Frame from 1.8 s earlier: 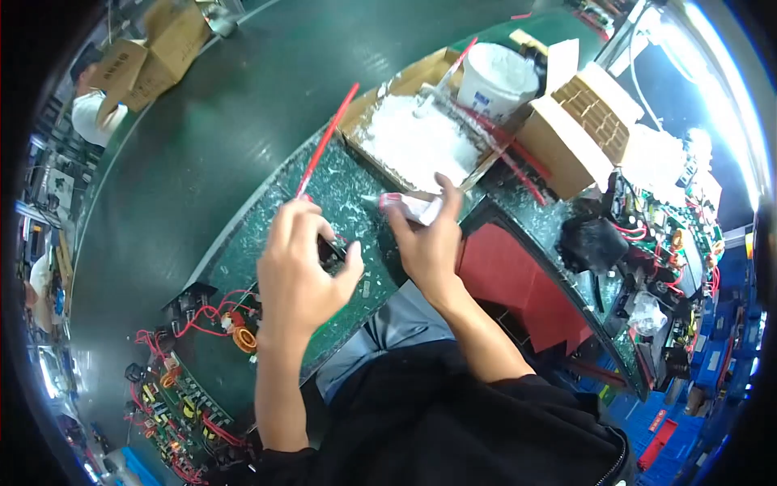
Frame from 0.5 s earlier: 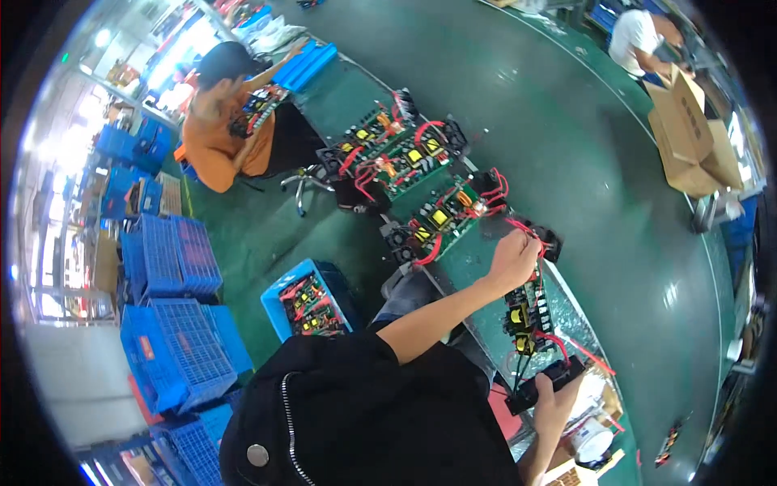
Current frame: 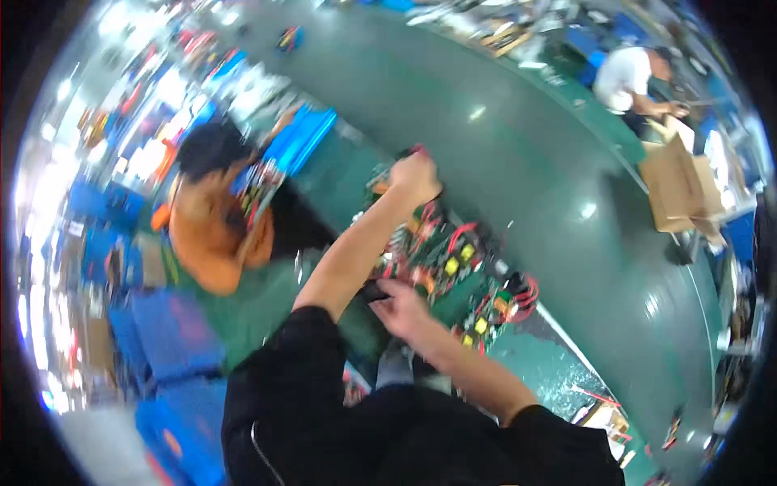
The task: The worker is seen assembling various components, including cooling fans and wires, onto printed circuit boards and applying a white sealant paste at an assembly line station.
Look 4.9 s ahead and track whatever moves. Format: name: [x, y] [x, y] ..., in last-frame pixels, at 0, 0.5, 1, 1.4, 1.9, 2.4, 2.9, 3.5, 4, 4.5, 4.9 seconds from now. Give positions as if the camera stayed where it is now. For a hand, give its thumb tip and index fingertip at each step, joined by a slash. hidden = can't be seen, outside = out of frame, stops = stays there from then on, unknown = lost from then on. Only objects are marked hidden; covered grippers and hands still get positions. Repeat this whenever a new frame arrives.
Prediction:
green circuit board with red wires and black end panels: [391, 228] [354, 190] hidden hidden hidden [384, 198] stops
green circuit board with red wires and cooling fans: [671, 431] [671, 431] [671, 431] [671, 431] [672, 426] [690, 394] [620, 389] [559, 398] [559, 425] [560, 414] [561, 414]
left hand: [428, 185]/[420, 177] [401, 186]/[400, 176] [535, 294]/[536, 290] [548, 351]/[557, 339] [532, 357]/[540, 340] [573, 363]/[575, 353] [588, 331]/[589, 342] [549, 370]/[553, 346] [527, 402]/[548, 382] [536, 393]/[548, 358] [535, 394]/[548, 359]
right hand: [381, 285]/[375, 282] [333, 236]/[333, 236] [608, 380]/[605, 379] [654, 412]/[651, 416] [673, 415]/[671, 421] [695, 403]/[692, 404] [584, 423]/[600, 401] [510, 425]/[518, 415] [565, 381]/[564, 375] [558, 375]/[557, 374] [553, 381]/[554, 379]

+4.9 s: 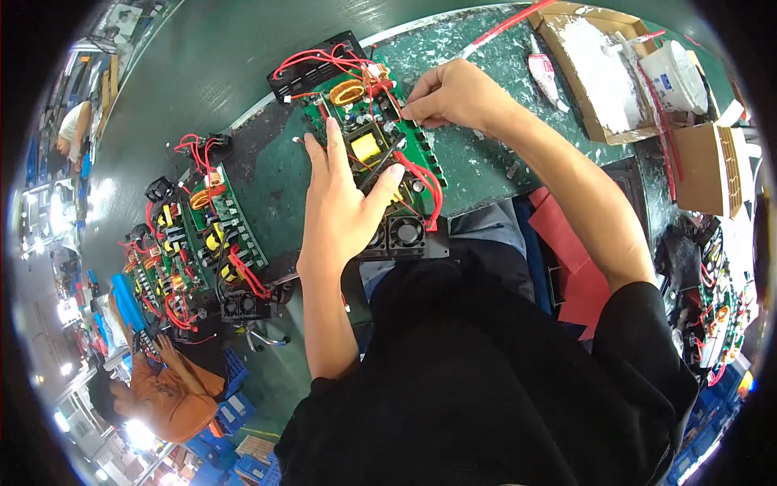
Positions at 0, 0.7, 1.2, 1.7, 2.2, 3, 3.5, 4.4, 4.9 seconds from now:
long red-handled paste brush: [504, 26] [504, 26] [504, 26] [504, 26] [504, 26] [504, 26] [504, 26] [652, 65] [689, 144]
left hand: [401, 169]/[326, 120] [401, 169]/[326, 121] [398, 165]/[329, 122] [396, 166]/[326, 120] [396, 168]/[325, 120] [394, 166]/[324, 121] [391, 167]/[324, 120] [420, 173]/[354, 128] [409, 186]/[351, 134]
right hand: [410, 112]/[415, 109] [421, 127]/[424, 123] [422, 136]/[427, 132] [421, 147]/[431, 139] [431, 158]/[435, 153] [437, 174]/[444, 156] [440, 179]/[446, 163] [664, 73]/[654, 64] [689, 142]/[683, 134]

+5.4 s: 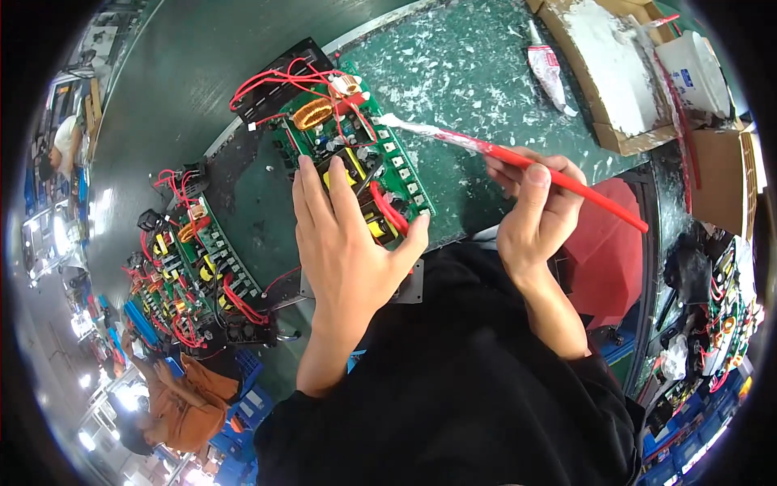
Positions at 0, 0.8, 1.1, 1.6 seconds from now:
right hand: [547, 168]/[546, 157] [545, 171]/[543, 158] [543, 171]/[540, 163] [558, 179]/[554, 166]

